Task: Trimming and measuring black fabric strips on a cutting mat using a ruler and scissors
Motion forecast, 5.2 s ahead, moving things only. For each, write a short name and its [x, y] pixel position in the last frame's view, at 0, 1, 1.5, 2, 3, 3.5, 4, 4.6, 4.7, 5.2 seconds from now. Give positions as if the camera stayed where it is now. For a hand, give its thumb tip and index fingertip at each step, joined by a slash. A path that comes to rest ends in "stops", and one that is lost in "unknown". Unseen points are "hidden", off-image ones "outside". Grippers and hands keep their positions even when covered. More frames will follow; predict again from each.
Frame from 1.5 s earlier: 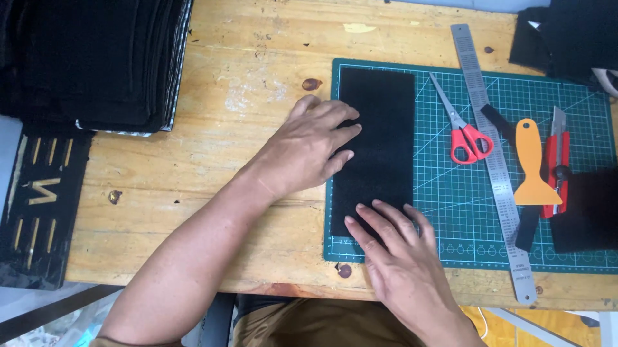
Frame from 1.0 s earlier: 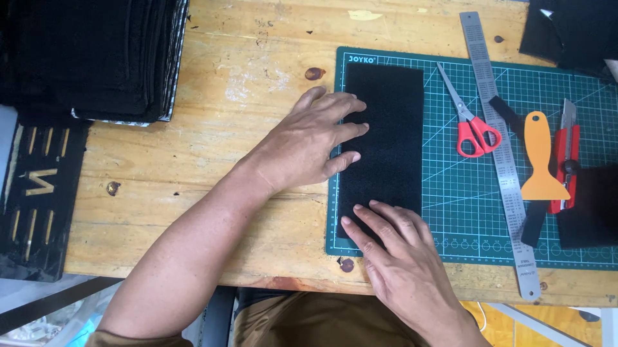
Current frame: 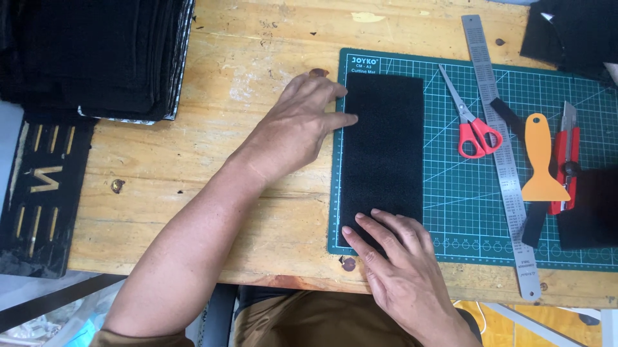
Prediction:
left hand: [327, 123]/[356, 119] [333, 127]/[352, 124] [333, 128]/[352, 124] [333, 129]/[351, 124] [328, 126]/[355, 114] [351, 149]/[354, 117] [350, 163]/[354, 116] stops

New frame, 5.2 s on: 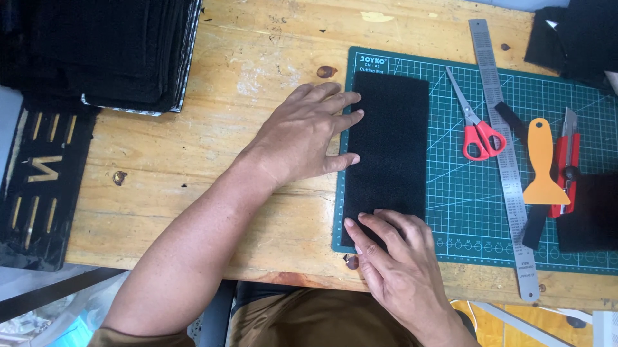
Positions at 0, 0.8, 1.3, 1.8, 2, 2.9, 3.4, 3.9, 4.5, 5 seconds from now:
steel ruler: [506, 157] [506, 157] [506, 157] [506, 157] [506, 157] [506, 157] [506, 157] [506, 157] [506, 157] [488, 157]
left hand: [355, 161]/[361, 115] [356, 160]/[361, 113] [357, 160]/[362, 113] [356, 160]/[362, 114] [356, 161]/[362, 114] [359, 144]/[360, 115] [378, 155]/[375, 103] [387, 157]/[378, 119] [403, 169]/[405, 116] [402, 169]/[404, 117]
right hand: [358, 252]/[346, 222] [357, 250]/[347, 221] [398, 255]/[385, 205] [401, 251]/[387, 201] [372, 259]/[361, 223] [361, 258]/[354, 226] [361, 258]/[353, 226] [364, 259]/[356, 227] [414, 273]/[411, 235] [492, 309]/[510, 257]

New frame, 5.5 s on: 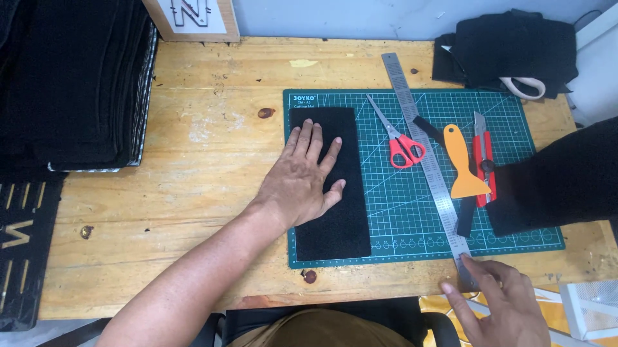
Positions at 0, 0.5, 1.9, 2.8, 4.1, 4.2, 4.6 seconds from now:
steel ruler: [428, 164] [439, 160] [359, 174] [349, 175] [342, 178] stops
left hand: [346, 184]/[340, 140] [346, 185]/[341, 140] [345, 185]/[340, 140] [333, 181]/[333, 133] [339, 181]/[339, 138] stops
right hand: [450, 290]/[465, 257] [480, 264]/[478, 261] [375, 285]/[383, 255] [352, 288]/[368, 250] [347, 300]/[360, 246] [347, 302]/[360, 248] [363, 312]/[364, 294]

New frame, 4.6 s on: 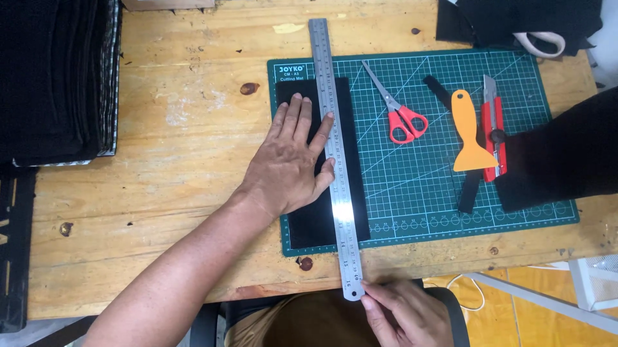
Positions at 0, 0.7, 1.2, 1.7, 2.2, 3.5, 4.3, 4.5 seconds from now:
right hand: [363, 298]/[363, 279] [345, 301]/[354, 274] stops

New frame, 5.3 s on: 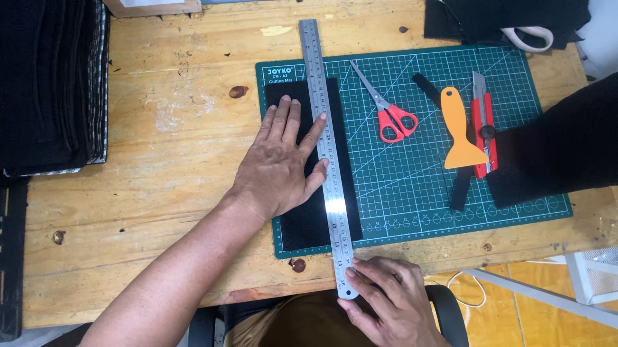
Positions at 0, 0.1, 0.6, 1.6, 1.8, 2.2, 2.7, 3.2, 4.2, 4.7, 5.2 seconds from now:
left hand: [329, 162]/[325, 114] [329, 161]/[325, 114] [328, 162]/[325, 113] [330, 162]/[324, 114] [330, 162]/[324, 113] [330, 162]/[325, 114] [329, 162]/[328, 113] [330, 162]/[328, 113] [331, 163]/[327, 115] [335, 171]/[328, 115] [336, 195]/[330, 113]
right hand: [339, 298]/[348, 275] [339, 298]/[348, 275] [340, 298]/[349, 274] [350, 291]/[345, 272] stops

